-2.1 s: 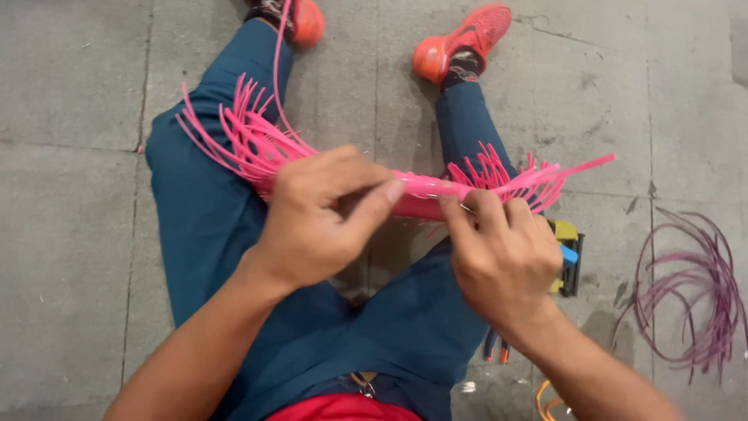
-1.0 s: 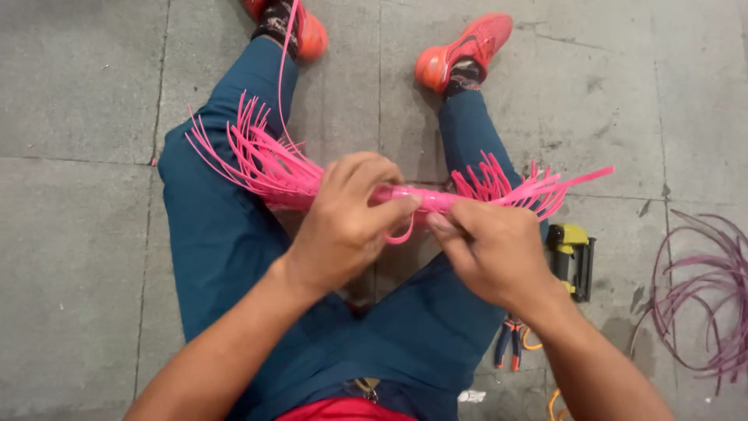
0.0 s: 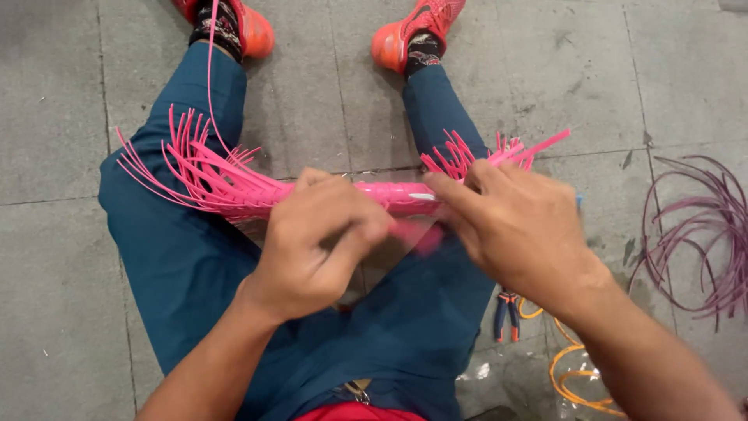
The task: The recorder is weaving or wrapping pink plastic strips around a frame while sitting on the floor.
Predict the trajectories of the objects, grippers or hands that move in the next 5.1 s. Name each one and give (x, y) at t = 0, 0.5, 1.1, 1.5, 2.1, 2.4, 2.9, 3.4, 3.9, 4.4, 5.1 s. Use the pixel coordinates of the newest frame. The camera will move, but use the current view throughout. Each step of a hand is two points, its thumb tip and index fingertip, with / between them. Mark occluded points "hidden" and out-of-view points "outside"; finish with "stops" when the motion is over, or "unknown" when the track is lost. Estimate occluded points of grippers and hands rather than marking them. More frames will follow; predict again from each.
pink woven basket frame: (356, 199) (360, 203) (351, 202) (340, 199) (338, 201) (349, 206) (348, 211) (342, 207) (343, 206) (341, 211) (348, 212)
blue-handled metal weaving tool: (497, 199) (453, 242) (510, 196) (512, 206) (481, 205) (465, 208) (481, 205) (571, 312) (496, 169) (459, 184) (452, 183)
short pink plastic strip: (411, 234) (420, 215) (460, 176) (374, 299) (356, 193) (358, 216) (422, 241) (486, 266) (395, 200) (396, 204) (413, 213)
left hand: (379, 220)/(374, 214) (392, 215)/(395, 198) (386, 215)/(390, 202) (374, 266)/(369, 260) (345, 203)/(341, 205) (372, 204)/(352, 210) (389, 218)/(378, 216) (422, 251)/(424, 233) (377, 217)/(365, 226) (363, 204)/(351, 211) (388, 209)/(378, 204)
right hand: (447, 216)/(428, 183) (495, 197)/(471, 227) (489, 158)/(471, 166) (470, 210)/(451, 174) (438, 214)/(419, 200) (433, 213)/(413, 193) (429, 229)/(425, 193) (512, 301)/(569, 300) (450, 192)/(453, 184) (414, 204)/(424, 194) (405, 170)/(431, 180)

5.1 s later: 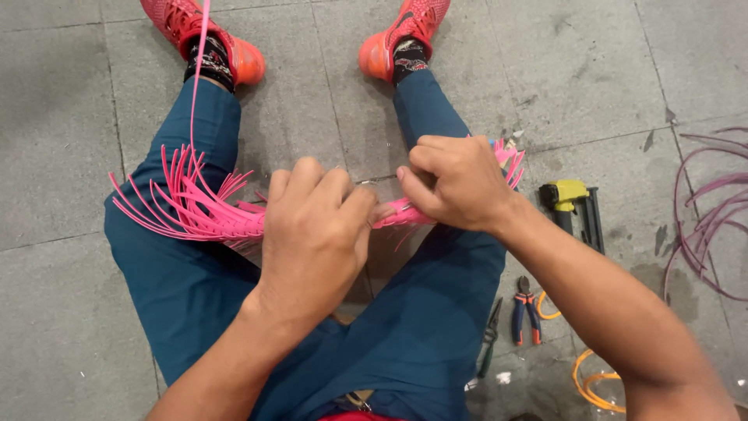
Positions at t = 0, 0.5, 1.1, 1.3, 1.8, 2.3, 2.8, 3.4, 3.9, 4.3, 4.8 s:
pink woven basket frame: (339, 218) (342, 216) (331, 209) (335, 213) (350, 201) (346, 213) stops
blue-handled metal weaving tool: (450, 178) (482, 151) (527, 128) (580, 126) hidden hidden hidden hidden hidden hidden hidden
dark green-handled scissors: (489, 337) (489, 337) (489, 337) (489, 337) (498, 342) (571, 305) (365, 284) (300, 279) (363, 293) (373, 277) (448, 285)
long pink plastic strip: (195, 82) (195, 82) (195, 82) (195, 82) (195, 82) (82, 61) (74, 155) (57, 182) (121, 178) (139, 167) (149, 150)
short pink plastic strip: (386, 215) (423, 198) (460, 170) (471, 162) hidden hidden hidden hidden hidden hidden hidden
left hand: (378, 211)/(366, 207) (397, 212)/(383, 205) (389, 220)/(394, 208) (383, 223)/(392, 211) (395, 240)/(406, 205) (174, 142)/(167, 142) (177, 231)/(187, 243) (183, 255)/(198, 266) (265, 282)/(261, 286) (312, 262)/(318, 252) (356, 276)/(356, 268)
right hand: (400, 170)/(428, 176) (424, 172)/(452, 169) (487, 152)/(493, 142) (546, 135)/(550, 110) (497, 328)/(509, 324) (581, 289)/(565, 276) (363, 307)/(346, 281) (263, 285)/(265, 297) (339, 313)/(338, 300) (347, 296)/(336, 278) (448, 300)/(428, 288)

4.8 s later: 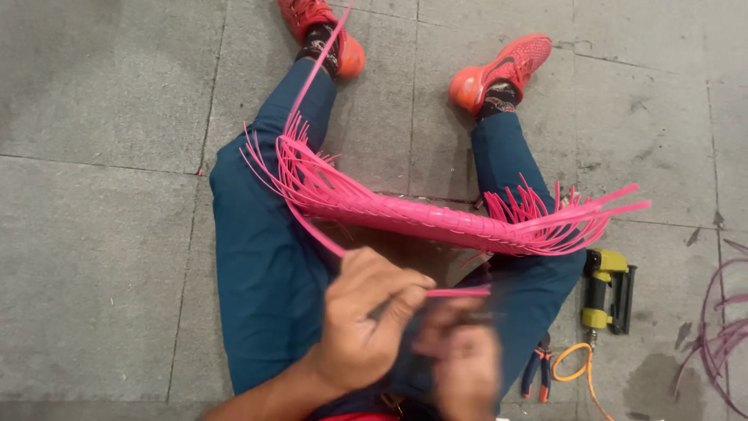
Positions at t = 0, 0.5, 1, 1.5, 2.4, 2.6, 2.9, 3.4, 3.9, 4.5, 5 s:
pink woven basket frame: (411, 220) (411, 220) (411, 220) (387, 210) (385, 214) (386, 219) (394, 226) (404, 221) (386, 212) (385, 210) (390, 216)
blue-handled metal weaving tool: hidden hidden hidden (462, 157) (461, 217) (465, 218) (465, 225) (474, 228) (482, 224) (493, 220) (498, 221)
long pink plastic strip: (288, 126) (231, 106) (314, 107) (296, 103) (343, 97) (347, 98) (347, 102) (335, 100) (318, 95) (323, 97) (327, 99)
left hand: (417, 286)/(418, 278) (234, 147)/(237, 149) (398, 180)/(391, 175) (379, 165)/(371, 163) (367, 164)/(365, 171) (374, 183)/(358, 195) (384, 205)/(378, 211) (396, 200)/(392, 190) (387, 178)/(400, 187) (373, 178)/(370, 175) (395, 204)/(389, 198)
right hand: (473, 332)/(450, 317) (572, 340)/(576, 346) (636, 298)/(627, 259) (439, 201)/(406, 186) (427, 233)/(399, 201) (430, 236)/(399, 208) (424, 237)/(405, 218) (433, 240)/(430, 211) (505, 241)/(473, 202) (443, 230)/(423, 206) (464, 240)/(426, 214)

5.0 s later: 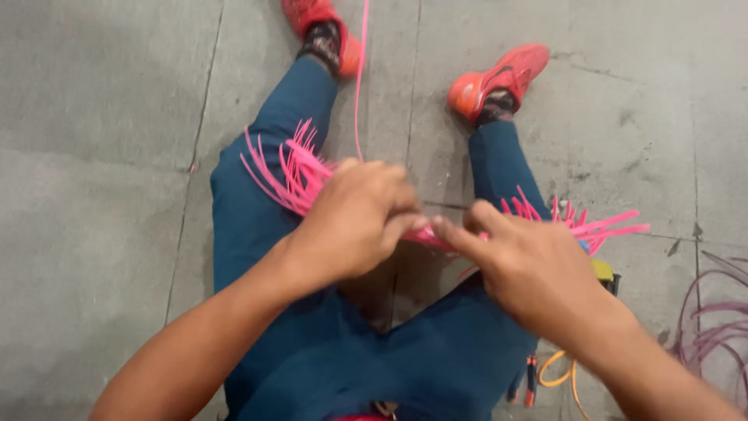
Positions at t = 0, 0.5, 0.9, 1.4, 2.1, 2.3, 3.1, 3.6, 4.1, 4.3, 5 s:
pink woven basket frame: (411, 232) (423, 229) (432, 225) (422, 229) (427, 225) (434, 224) (429, 239) (423, 235) (442, 233) (427, 225) (422, 233)
blue-handled metal weaving tool: (514, 243) hidden hidden hidden (524, 241) (517, 243) (604, 347) (662, 417) (559, 246) (544, 241) (569, 256)
long pink plastic strip: (358, 103) (365, 101) (346, 100) (329, 115) (342, 104) (344, 107) (347, 104) (339, 99) (365, 94) (351, 88) (346, 91)
left hand: (414, 218)/(406, 210) (405, 239)/(401, 212) (409, 239)/(406, 216) (431, 253)/(436, 222) (397, 202)/(390, 199) (417, 206)/(403, 201) (434, 227)/(417, 227) (442, 264)/(448, 256) (448, 220)/(443, 224) (446, 222)/(432, 225) (449, 233)/(439, 228)
right hand: (477, 259)/(442, 229) (499, 286)/(541, 306) (601, 283)/(635, 295) (638, 409)/(659, 403) (472, 249)/(459, 216) (470, 243)/(455, 213) (449, 255)/(475, 245) (592, 371)/(660, 398) (515, 262)/(490, 231) (491, 262)/(473, 229) (509, 267)/(492, 232)

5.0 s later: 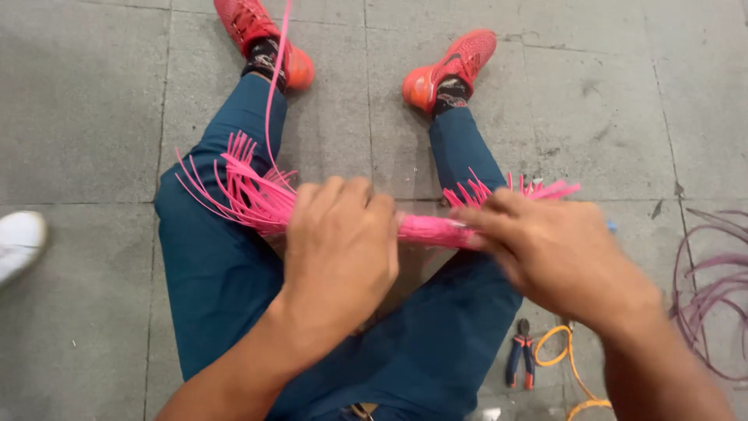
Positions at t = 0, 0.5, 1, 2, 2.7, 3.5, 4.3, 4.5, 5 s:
pink woven basket frame: (374, 227) (370, 224) (354, 220) (360, 225) (368, 231) (364, 224) (368, 225) (370, 225) (362, 228)
blue-handled metal weaving tool: (535, 225) (634, 319) (518, 191) (456, 244) (502, 248) (496, 228) (476, 277) (479, 267) (486, 244)
left hand: (402, 222)/(393, 219) (418, 254)/(421, 241) (410, 216)/(407, 222) (376, 253)/(360, 266) (400, 276)/(391, 272) (407, 272)/(392, 281) (416, 274)/(409, 266) (403, 286)/(410, 268) (457, 300)/(465, 287)
right hand: (477, 246)/(456, 214) (555, 321)/(622, 326) (476, 228)/(458, 215) (420, 269)/(413, 255) (458, 285)/(447, 257) (467, 270)/(450, 256) (439, 260)/(452, 247) (486, 247)/(489, 251) (520, 306)/(536, 285)

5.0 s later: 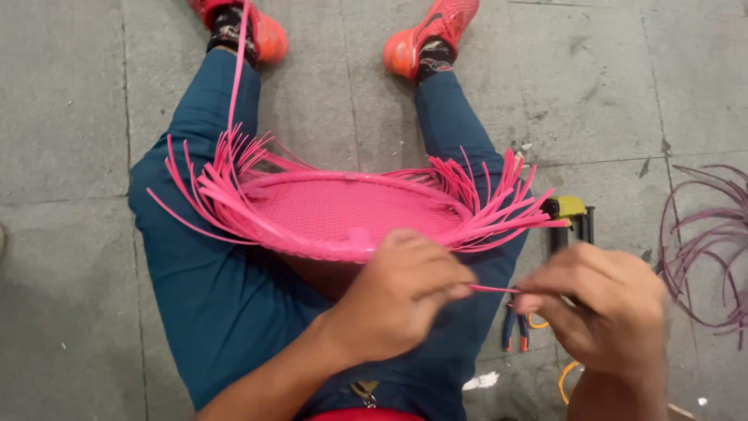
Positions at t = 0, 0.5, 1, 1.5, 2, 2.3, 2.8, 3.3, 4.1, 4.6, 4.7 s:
pink woven basket frame: (348, 215) (354, 218) (351, 213) (351, 221) (355, 220) (353, 220) (355, 215) (359, 220) (355, 209) (354, 198) (369, 202)
blue-handled metal weaving tool: (482, 224) (489, 200) (474, 230) (466, 229) (462, 231) (456, 238) (501, 253) (470, 241) hidden hidden hidden
long pink plastic strip: (236, 76) (262, 73) (257, 71) (255, 75) (258, 72) (260, 71) (271, 71) (279, 69) (264, 64) (228, 55) (228, 55)
left hand: (450, 288)/(459, 274) (412, 257)/(407, 252) (393, 267)/(406, 248) (382, 274)/(392, 261) (384, 290)/(396, 273) (401, 301)/(402, 285) (419, 293)/(414, 278) (422, 283)/(417, 257) (397, 270)/(394, 241) (418, 228)/(409, 185) (386, 221)/(386, 182)
right hand: (517, 289)/(534, 267) (466, 236)/(440, 234) (451, 249)/(439, 242) (442, 250)/(440, 250) (442, 253)/(442, 253) (437, 255)/(441, 252) (464, 275)/(452, 257) (426, 256)/(428, 242) (504, 178)/(510, 168) (455, 328)/(455, 322) (442, 352)/(443, 345)

